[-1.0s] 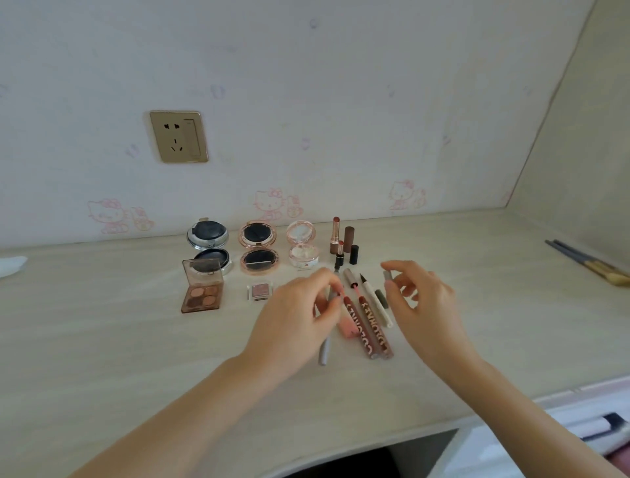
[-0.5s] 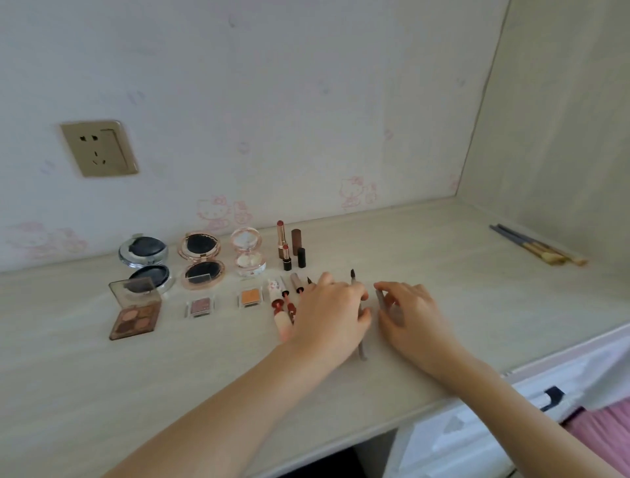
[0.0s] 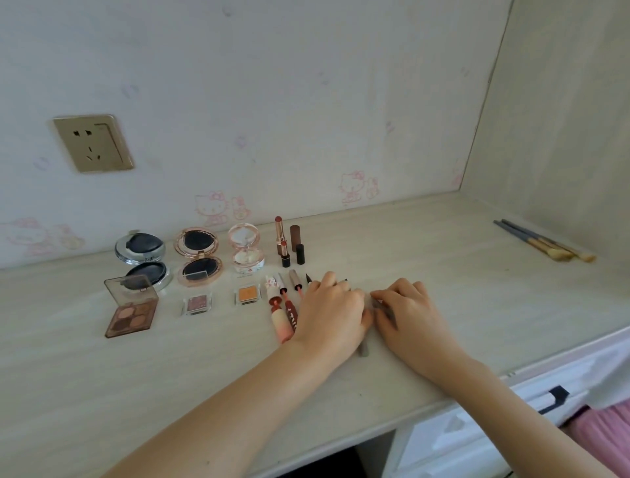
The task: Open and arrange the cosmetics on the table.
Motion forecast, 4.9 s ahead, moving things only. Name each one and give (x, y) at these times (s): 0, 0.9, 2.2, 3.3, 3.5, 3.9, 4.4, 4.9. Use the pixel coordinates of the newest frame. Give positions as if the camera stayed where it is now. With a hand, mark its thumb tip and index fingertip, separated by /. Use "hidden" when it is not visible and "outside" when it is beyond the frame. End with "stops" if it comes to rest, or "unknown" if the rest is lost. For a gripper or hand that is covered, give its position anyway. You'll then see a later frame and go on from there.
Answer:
gray eyebrow pencil: (356, 319) (345, 307) hidden (334, 292) stops
bunch of three blue and gold makeup brushes: (534, 241) (534, 241) (534, 241) (534, 241) (534, 241) (522, 245) (509, 229) (505, 231)
pair of blue and gold makeup brushes: (547, 240) (547, 240) (547, 240) (547, 240) (547, 240) (551, 244) (566, 232) (559, 237)
left hand: (370, 303)/(359, 306) (362, 330)/(356, 320) (358, 301)/(357, 293) (506, 249)/(537, 224) (513, 239)/(542, 226) (509, 236)/(516, 238) (500, 223)/(518, 227) (505, 225)/(522, 232)
right hand: (380, 309)/(374, 302) (378, 307)/(361, 297) (380, 294)/(369, 275) (563, 229)/(554, 224) (557, 238)/(547, 228) (549, 247)/(550, 238) (554, 235)/(555, 243) (544, 242)/(552, 245)

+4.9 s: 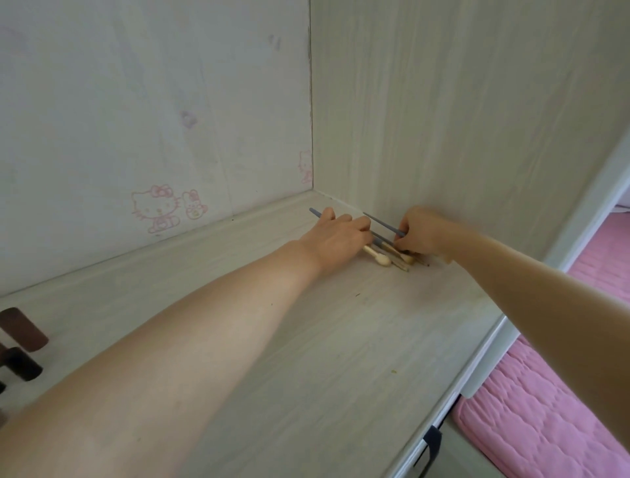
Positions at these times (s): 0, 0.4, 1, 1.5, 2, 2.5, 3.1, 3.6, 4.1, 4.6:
bunch of three blue and gold makeup brushes: (354, 239) (332, 245) (356, 232) (334, 243) (218, 265) outside outside hidden hidden hidden
pair of blue and gold makeup brushes: (408, 238) (417, 239) (408, 229) (400, 237) (344, 248) (103, 362) outside outside outside outside
left hand: (352, 233)/(372, 237) (334, 243)/(337, 241) (350, 221)/(371, 217) (337, 236)/(344, 237) (219, 259)/(244, 258) outside unknown
right hand: (396, 244)/(404, 245) (401, 250)/(421, 253) (396, 232)/(399, 235) (384, 236)/(387, 241) (333, 243)/(330, 251) (119, 346)/(109, 358) outside outside outside outside

